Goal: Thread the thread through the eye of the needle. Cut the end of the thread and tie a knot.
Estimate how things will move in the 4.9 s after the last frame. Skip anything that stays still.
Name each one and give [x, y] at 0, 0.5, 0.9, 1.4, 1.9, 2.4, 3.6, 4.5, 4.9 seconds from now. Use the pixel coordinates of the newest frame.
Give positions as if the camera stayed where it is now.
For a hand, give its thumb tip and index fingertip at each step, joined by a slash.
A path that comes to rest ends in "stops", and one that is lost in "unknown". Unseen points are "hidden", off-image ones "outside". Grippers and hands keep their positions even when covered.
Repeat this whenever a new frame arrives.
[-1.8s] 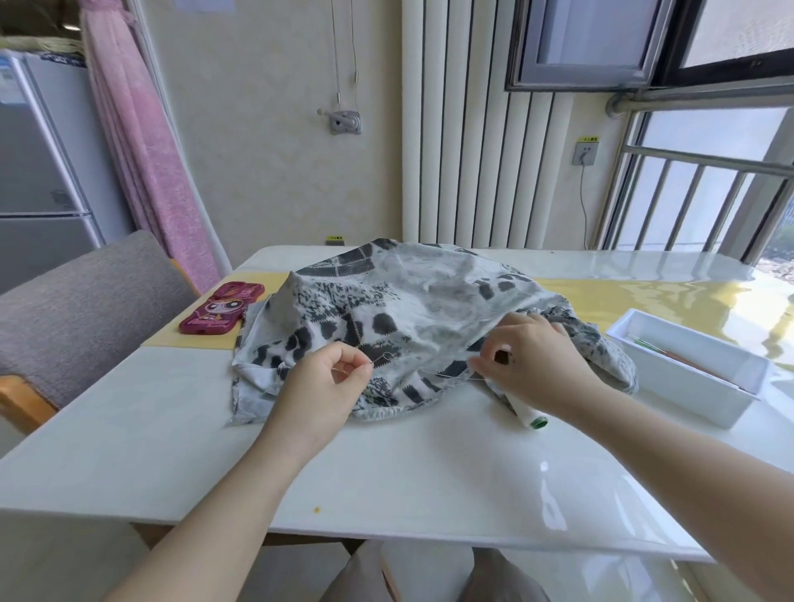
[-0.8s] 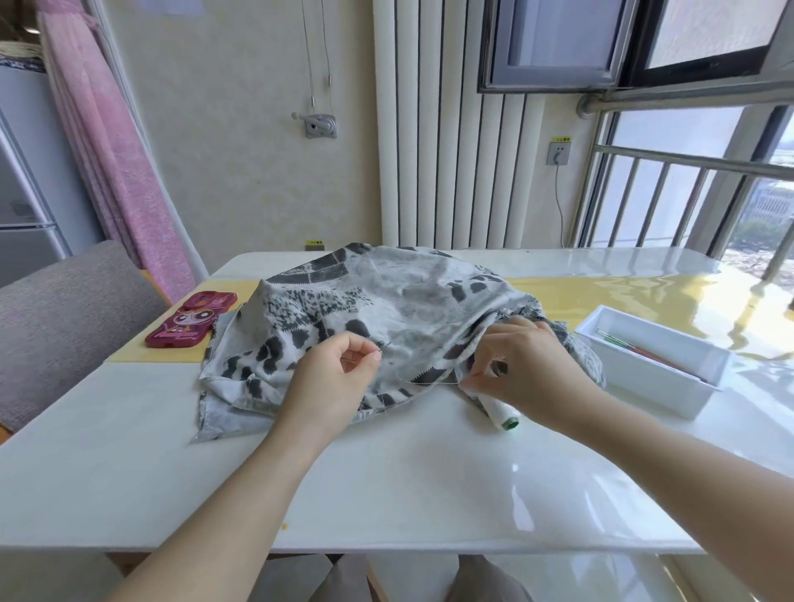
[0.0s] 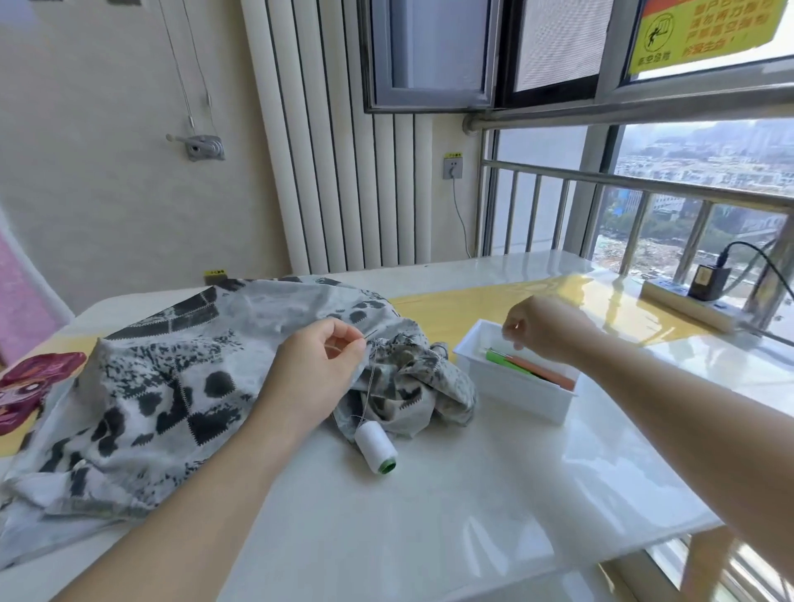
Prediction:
white thread spool: [376, 448] [376, 448] [376, 448] [376, 448] [376, 448] [369, 436] [274, 451] [277, 447] [236, 512]
green thread snips: [509, 362] [505, 361] [502, 340] [480, 311] [418, 501] stops
sewing needle: [366, 338] [370, 339] [364, 339] [357, 342] [283, 381] [207, 380] [139, 313] [96, 280] [76, 272]
length of white thread: [370, 385] [377, 384] [373, 386] [372, 384] [319, 409] [269, 417] [184, 378] [182, 349] [172, 376]
left hand: [361, 335]/[363, 341] [362, 339]/[366, 343] [357, 338]/[360, 343] [352, 340]/[355, 347] [275, 382]/[281, 389] [203, 386]/[205, 390] [148, 317]/[143, 314] [107, 286]/[92, 286] [90, 280]/[74, 281]
right hand: [517, 330]/[509, 341] [530, 360]/[527, 367] [516, 345]/[521, 344] [474, 323]/[468, 299] [430, 514]/[407, 479] [359, 441]/[357, 415] [212, 425]/[209, 411] [246, 380]/[248, 387] [245, 445]/[247, 442]

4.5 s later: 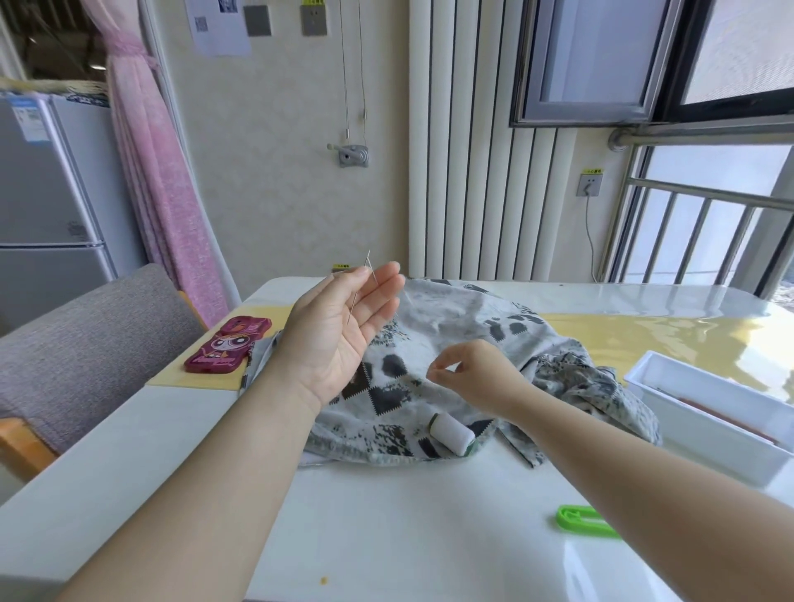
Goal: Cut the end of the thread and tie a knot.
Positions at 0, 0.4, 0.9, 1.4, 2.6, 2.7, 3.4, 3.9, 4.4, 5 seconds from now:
white thread spool: [452, 433] [415, 482] [396, 541] [472, 499] hidden hidden [486, 388] [423, 409] [443, 430] hidden
sewing needle: [368, 264] [359, 257] [343, 413] [419, 384] hidden hidden hidden hidden [248, 355] [197, 350]
length of white thread: [397, 330] [391, 351] [368, 465] [421, 421] [412, 405] [410, 390] [367, 385] [346, 404] [336, 372] [319, 369]
left hand: [369, 269]/[371, 269] [362, 264]/[362, 264] [342, 419]/[347, 422] [419, 392]/[426, 393] [289, 421]/[294, 429] [288, 421]/[292, 430] [239, 418]/[253, 411] [251, 408]/[264, 396] [233, 368]/[243, 360] [179, 359]/[186, 345]
right hand: [427, 367]/[425, 373] [425, 424]/[421, 423] [387, 473]/[389, 487] [444, 452]/[445, 467] [541, 373]/[541, 386] [538, 348]/[536, 360] [489, 344]/[484, 358] [436, 374]/[429, 373] [423, 395]/[424, 409] [440, 371]/[438, 380]

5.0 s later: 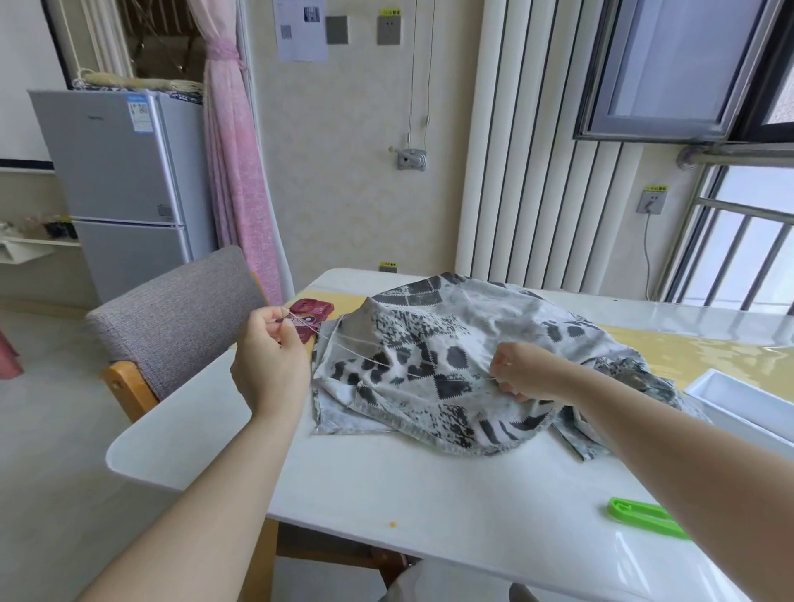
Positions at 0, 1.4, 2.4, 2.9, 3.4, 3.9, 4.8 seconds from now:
white thread spool: hidden hidden [558, 391] [558, 379] [501, 380] [501, 380] [506, 357]
sewing needle: [293, 318] [208, 357] [190, 364] [187, 366] hidden hidden [243, 406]
length of white thread: [391, 348] [365, 353] [369, 364] [367, 354] [392, 363] [424, 341] [470, 376]
left hand: [278, 324]/[284, 313] [207, 366]/[209, 351] [178, 375]/[174, 361] [177, 377]/[174, 365] [236, 390]/[259, 378] [355, 357]/[366, 339] [449, 381]/[448, 391]
right hand: [499, 363]/[495, 372] [516, 353]/[507, 309] [524, 366]/[529, 368] [546, 339]/[546, 337] [528, 323]/[524, 335] [508, 327]/[506, 304] [503, 365]/[496, 356]

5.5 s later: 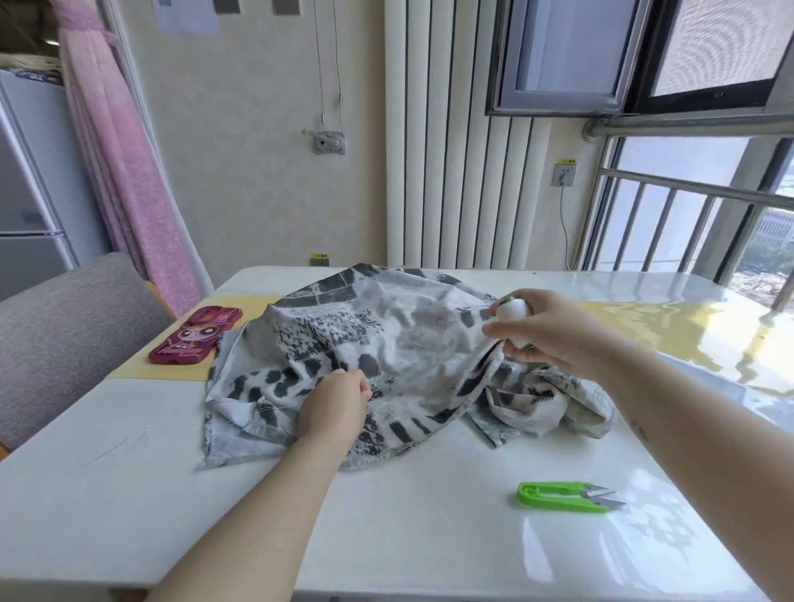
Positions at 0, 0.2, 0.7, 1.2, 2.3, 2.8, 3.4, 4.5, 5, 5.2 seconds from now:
white thread spool: [514, 317] [532, 295] [518, 314] [485, 369] [477, 429] [477, 429] [479, 426] [534, 437] [554, 450] [561, 451]
green thread snips: [568, 496] [568, 496] [568, 496] [568, 496] [568, 496] [539, 444] [574, 393] [553, 415] [576, 427] [617, 432]
length of white thread: [428, 362] [432, 351] [440, 330] [460, 376] [433, 433] hidden hidden [494, 432] [510, 443] [511, 446]
left hand: [358, 383]/[361, 394] [356, 386]/[362, 393] [384, 337]/[391, 315] [449, 368]/[457, 390] [408, 429]/[399, 441] [412, 402]/[409, 376] [483, 430]/[496, 399] [474, 420]/[470, 436] [487, 434]/[478, 451] [483, 436]/[479, 454]
right hand: [480, 333]/[486, 319] [496, 308]/[497, 286] [487, 299]/[473, 293] [470, 346]/[466, 350] [509, 434]/[496, 412] [545, 457]/[536, 437] [574, 384]/[552, 386] [526, 456]/[522, 436] [554, 454]/[574, 447] [602, 397]/[584, 428]

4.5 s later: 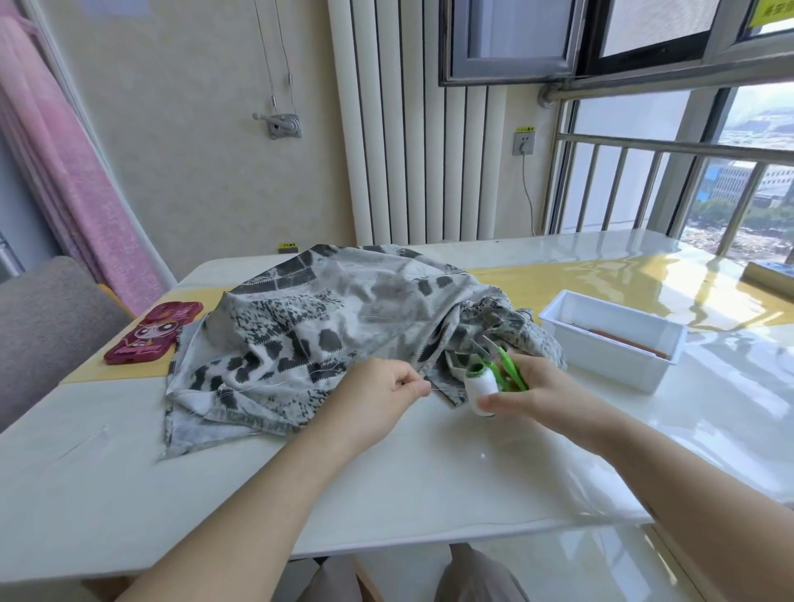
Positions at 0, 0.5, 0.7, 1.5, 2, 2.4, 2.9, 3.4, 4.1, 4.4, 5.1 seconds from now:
white thread spool: [481, 389] [503, 399] [506, 398] [506, 398] [506, 398] [506, 398] [506, 398] [506, 373] [596, 326] stops
green thread snips: [502, 367] [529, 377] [564, 377] [517, 438] [515, 440] [523, 440] [531, 373] [525, 349] [599, 317] [607, 324] [625, 341]
length of white thread: [448, 390] [464, 398] [464, 401] [463, 404] [461, 403] [451, 398] [420, 390] hidden hidden hidden hidden
left hand: [429, 381]/[426, 396] [442, 393]/[435, 409] [438, 394]/[434, 412] [437, 395]/[434, 416] [435, 392]/[433, 412] [422, 388]/[418, 407] [400, 379]/[395, 398] [429, 359]/[427, 341] [452, 356]/[453, 344] [435, 363]/[436, 351] [319, 374]/[324, 363]
right hand: [477, 407]/[475, 390] [507, 405]/[525, 396] [543, 344]/[532, 377] [496, 417]/[501, 447] [494, 420]/[499, 447] [495, 413]/[501, 447] [509, 387]/[535, 400] [500, 365]/[513, 354] [604, 307]/[613, 320] [575, 298]/[568, 296] [377, 395]/[368, 386]

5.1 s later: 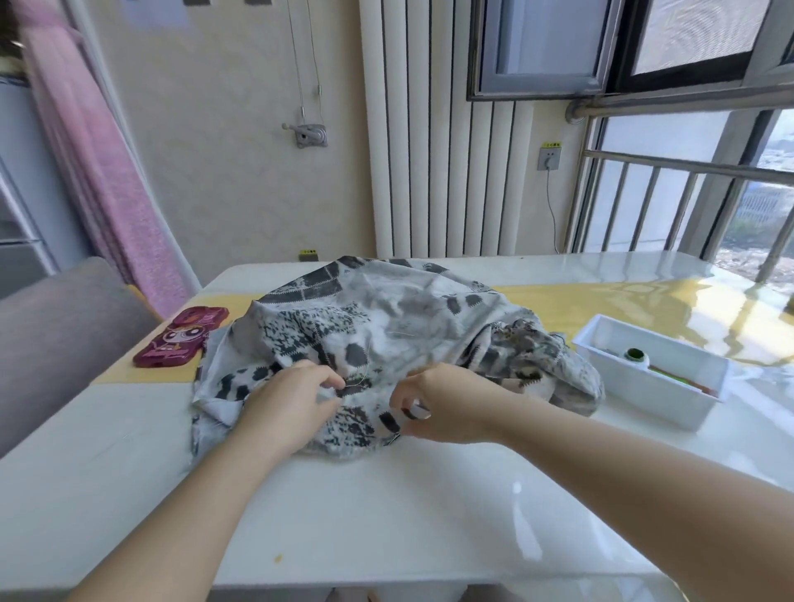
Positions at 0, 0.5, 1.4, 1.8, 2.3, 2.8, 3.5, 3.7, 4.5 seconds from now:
length of white thread: hidden hidden [404, 338] [429, 360] [419, 367] [425, 375] [425, 381] stops
left hand: [341, 392]/[345, 380] [340, 378]/[347, 364] [372, 332]/[382, 325] [410, 333]/[405, 328] [415, 331]/[420, 336] [419, 350]/[427, 352] [422, 359]/[430, 359] [423, 362]/[431, 363] [428, 364]/[439, 366]
right hand: [400, 417]/[390, 407] [439, 425]/[424, 430] [447, 409]/[447, 415] [435, 331]/[439, 339] [425, 336]/[426, 341] [421, 352]/[419, 361] [422, 357]/[420, 365] [423, 360]/[425, 367] [426, 365]/[422, 359]

